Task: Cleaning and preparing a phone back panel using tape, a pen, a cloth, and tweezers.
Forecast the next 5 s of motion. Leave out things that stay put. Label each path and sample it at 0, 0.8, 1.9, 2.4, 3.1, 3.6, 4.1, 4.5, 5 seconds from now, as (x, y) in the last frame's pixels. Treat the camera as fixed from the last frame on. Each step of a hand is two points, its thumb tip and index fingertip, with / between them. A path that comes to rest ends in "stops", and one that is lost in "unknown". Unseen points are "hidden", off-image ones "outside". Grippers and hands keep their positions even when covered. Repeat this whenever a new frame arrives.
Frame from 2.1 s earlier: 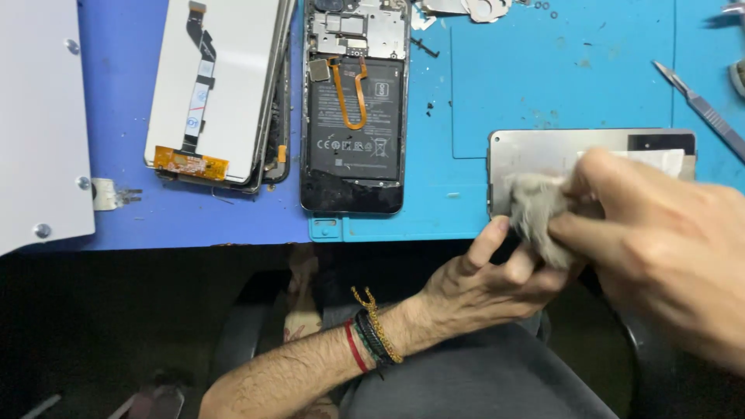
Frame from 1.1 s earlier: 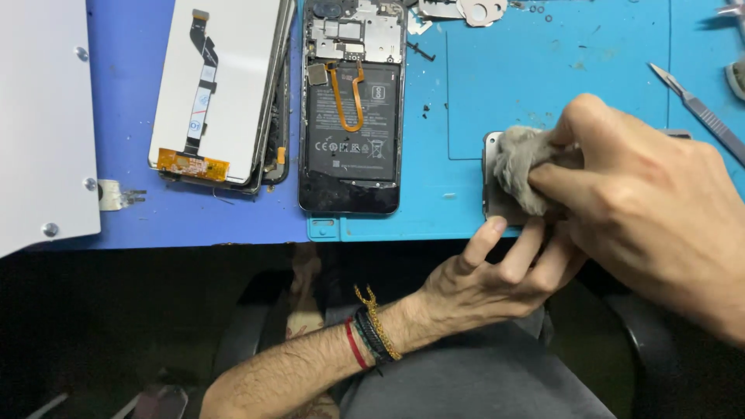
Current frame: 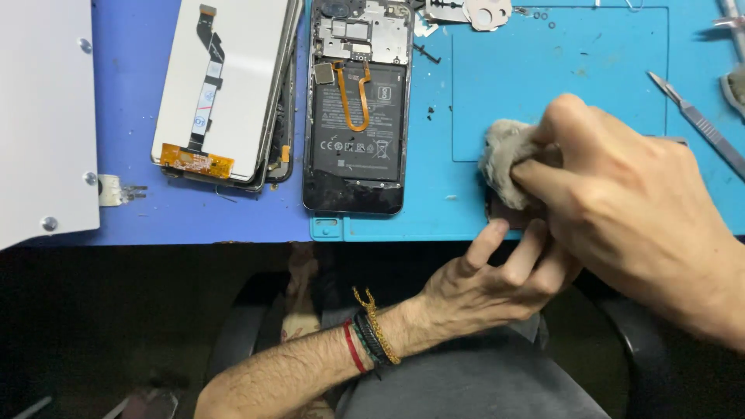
grey cleaning cloth: (512, 163) (506, 167) (528, 167) (524, 165) (604, 142) (594, 139) (611, 141) (564, 144) (576, 148)
left hand: (556, 264)/(592, 233) (559, 258)/(589, 234) (566, 264)/(594, 231) (574, 255)/(601, 224) (578, 247)/(602, 224) (586, 253)/(601, 225) (581, 251)/(600, 225) (582, 259)/(603, 222) (577, 260)/(604, 223)
right hand: (572, 178)/(560, 186) (564, 190)/(555, 195) (585, 174)/(570, 180) (591, 183)/(580, 175) (607, 142)/(606, 157) (611, 142)/(597, 155) (594, 149)/(596, 155) (573, 165)/(579, 158) (586, 137)/(588, 163)

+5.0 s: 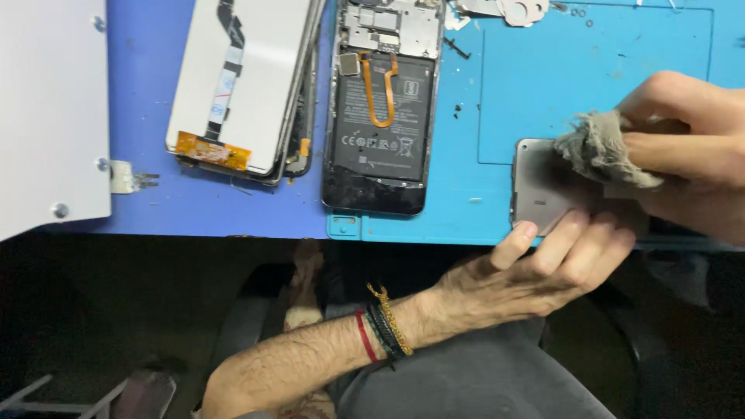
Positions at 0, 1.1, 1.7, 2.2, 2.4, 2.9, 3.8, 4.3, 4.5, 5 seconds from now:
grey cleaning cloth: (601, 149) (596, 154) (578, 175) (557, 223) (540, 214) (540, 211) (528, 232) (542, 220) (552, 202) (550, 192)
left hand: (595, 265)/(628, 228) (598, 261)/(633, 226) (589, 265)/(626, 231) (565, 277)/(610, 260) (559, 278)/(605, 264) (558, 278)/(597, 261) (542, 270)/(580, 254) (539, 266)/(582, 252) (544, 272)/(584, 256) (544, 269)/(584, 255)
right hand: (612, 138)/(612, 166) (602, 153)/(612, 170) (591, 176)/(599, 178) (600, 235)/(589, 234) (596, 230)/(558, 219) (602, 230)/(567, 227) (565, 233)/(541, 219) (600, 234)/(570, 220) (610, 222)/(584, 224) (607, 217)/(574, 212)

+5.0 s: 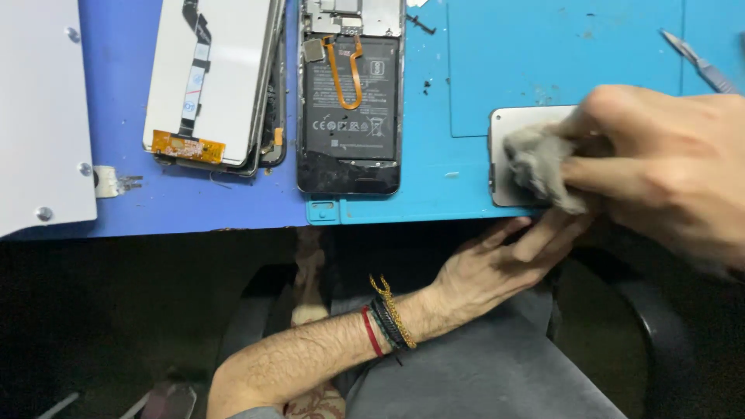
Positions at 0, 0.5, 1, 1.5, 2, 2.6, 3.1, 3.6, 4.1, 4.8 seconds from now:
grey cleaning cloth: (540, 166) (553, 197) (704, 236) (533, 205) (603, 220) (577, 205) (619, 211) outside (666, 221) (677, 230)
left hand: (545, 247)/(584, 229) (549, 316)/(555, 312) (518, 238)/(520, 219) (522, 225)/(514, 196) (498, 217)/(503, 201) (499, 216)/(502, 199) (497, 218)/(504, 203) (487, 219)/(500, 202) (494, 214)/(515, 202) (495, 214)/(517, 199)
right hand: (601, 186)/(566, 184) (607, 201)/(583, 211) (681, 271)/(693, 227) (566, 226)/(588, 224) (633, 228)/(611, 227) (639, 210)/(620, 228) (677, 229)/(647, 228) outside (690, 238)/(679, 222) (689, 258)/(677, 227)

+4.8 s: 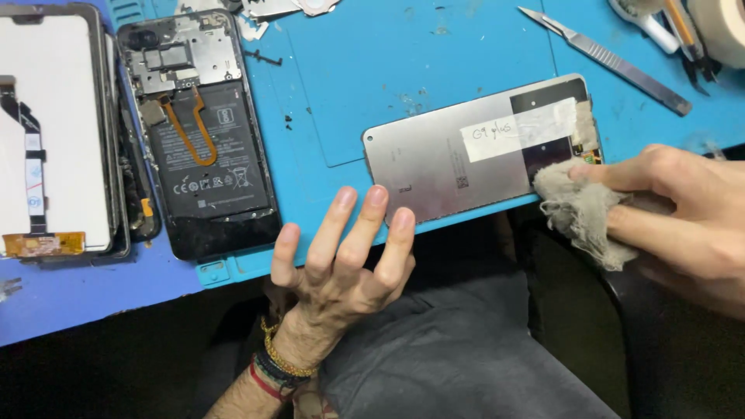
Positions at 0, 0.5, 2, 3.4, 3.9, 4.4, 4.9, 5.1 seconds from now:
grey cleaning cloth: (581, 209) (683, 218) (502, 199) hidden outside outside stops
black curved tweezers: (690, 65) (690, 65) (690, 65) (690, 65) (690, 65) (690, 65) (730, 9) outside
left hand: (393, 231)/(405, 215) (401, 235)/(398, 216) (504, 257)/(513, 221) (471, 223)/(487, 192) (480, 214)/(497, 204) (475, 232)/(498, 204) (478, 221)/(503, 198) (481, 209)/(498, 200)
right hand: (595, 237)/(581, 206) (650, 227)/(637, 210) (538, 198)/(532, 190) unknown

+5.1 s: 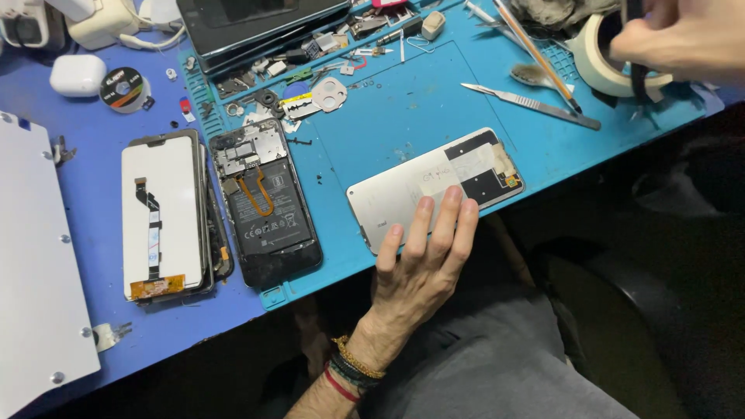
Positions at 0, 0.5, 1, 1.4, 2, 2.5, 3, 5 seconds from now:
black curved tweezers: (637, 64) (592, 129) (588, 132) (617, 155) (617, 168) (610, 178) (613, 173) (675, 187)
left hand: (464, 218)/(470, 204) (465, 202)/(465, 198) (468, 205)/(467, 196) (467, 203)/(465, 195) (478, 211)/(464, 196) (484, 215)/(463, 196) stops
right hand: (649, 33)/(666, 35) (583, 122)/(600, 106) (572, 150)/(578, 122) (615, 158)/(616, 142) (618, 178)/(618, 158) (624, 177)/(609, 178) (619, 183)/(612, 180) (676, 209)/(654, 213)

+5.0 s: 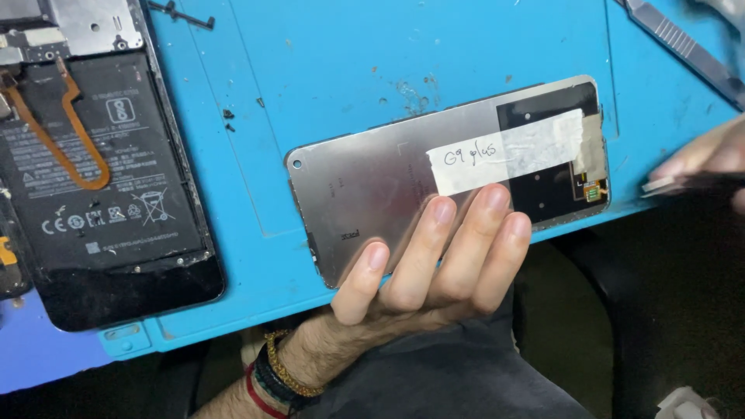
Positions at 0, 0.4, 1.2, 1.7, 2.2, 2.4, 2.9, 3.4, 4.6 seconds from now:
black curved tweezers: (698, 183) (676, 172) (666, 192) (676, 195) (691, 327) (687, 326) (739, 135) outside outside
tiny green sticker: (592, 192) (592, 192) (595, 196) (620, 213) hidden hidden hidden hidden hidden
left hand: (523, 237)/(515, 218) (523, 234)/(514, 220) (524, 232)/(518, 219) (514, 224)/(520, 222) outside/(548, 375) outside/(519, 387) (522, 397)/(490, 374) (510, 361)/(474, 378) (469, 332)/(464, 317)
right hand: (686, 207)/(657, 205) (685, 177)/(661, 153) (660, 163)/(654, 174) (670, 163)/(659, 176) (581, 340)/(656, 314) (565, 353)/(635, 321) (668, 207)/(624, 213) outside outside

